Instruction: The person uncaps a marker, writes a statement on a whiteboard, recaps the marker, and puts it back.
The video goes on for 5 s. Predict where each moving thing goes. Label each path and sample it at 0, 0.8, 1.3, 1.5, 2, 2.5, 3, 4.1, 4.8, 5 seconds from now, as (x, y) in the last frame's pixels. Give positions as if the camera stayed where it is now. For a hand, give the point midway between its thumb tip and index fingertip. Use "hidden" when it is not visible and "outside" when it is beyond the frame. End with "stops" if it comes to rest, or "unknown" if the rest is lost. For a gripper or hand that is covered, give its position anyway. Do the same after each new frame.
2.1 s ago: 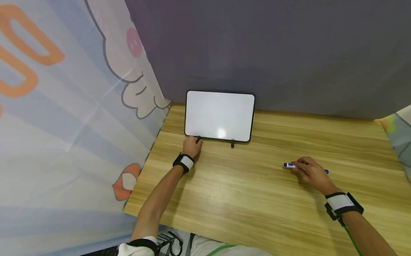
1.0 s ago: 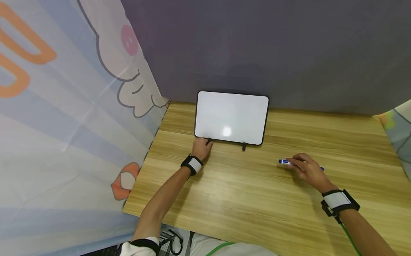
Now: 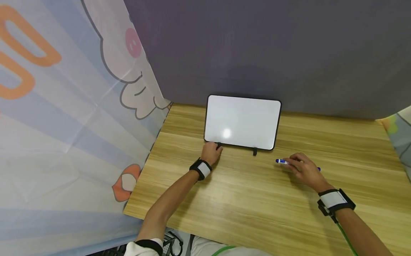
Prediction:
small black-framed whiteboard on stand: (242, 122) (249, 125) (257, 127) (258, 127) (262, 130) stops
white marker with blue end: (293, 164) (292, 164) (288, 165) (282, 166) (277, 167) (271, 167) (269, 167) (259, 163) stops
blue marker cap: (319, 169) (317, 169) (312, 170) (307, 169) (302, 170) (295, 170) hidden hidden hidden (272, 182)
left hand: (219, 152) (227, 155) (234, 158) (235, 159) (238, 161) (239, 161) (239, 163) (249, 172) (255, 176) (256, 178)
right hand: (290, 166) (288, 165) (283, 167) (279, 168) (272, 169) (267, 170) (264, 170) (255, 165) (253, 163) (252, 162)

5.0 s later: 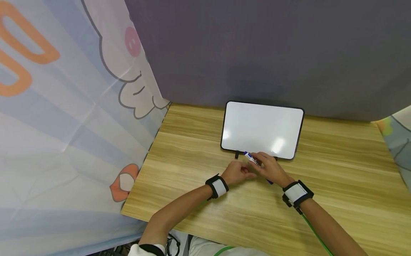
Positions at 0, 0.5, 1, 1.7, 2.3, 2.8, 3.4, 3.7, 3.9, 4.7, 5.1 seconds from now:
blue marker cap: (270, 182) (263, 182) (254, 174) (244, 168) (243, 168) (245, 165) (242, 164) (241, 161) (242, 162) (240, 163) (236, 161)
left hand: (255, 178) (257, 180) (259, 182) (252, 173) (250, 174) (248, 169) (245, 166) (242, 167) (242, 167) (240, 167) (237, 164)
right hand: (251, 162) (252, 156) (258, 150) (269, 160) (260, 171) (251, 170) (247, 167) (244, 166) stops

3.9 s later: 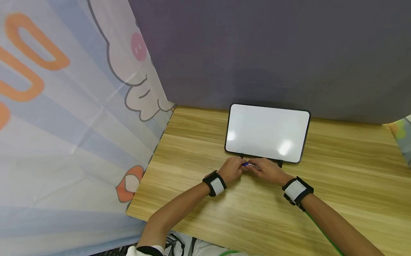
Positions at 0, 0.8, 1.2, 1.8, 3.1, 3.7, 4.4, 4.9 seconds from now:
blue marker cap: (245, 164) (243, 166) (240, 164) (227, 158) (219, 156) stops
left hand: (246, 170) (244, 170) (241, 167) (230, 162) (221, 156) (251, 161) (257, 171) (252, 168)

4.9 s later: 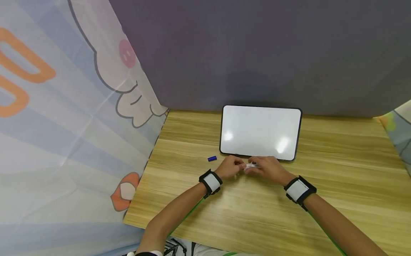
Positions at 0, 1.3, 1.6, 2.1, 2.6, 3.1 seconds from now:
white marker with blue end: (253, 166) (256, 154) (254, 152) (248, 146) (243, 134) (243, 124)
left hand: (248, 168) (246, 159) (244, 155) (238, 146) (226, 131) (220, 125)
right hand: (250, 170) (245, 159) (241, 156) (237, 148) (231, 132) (232, 121)

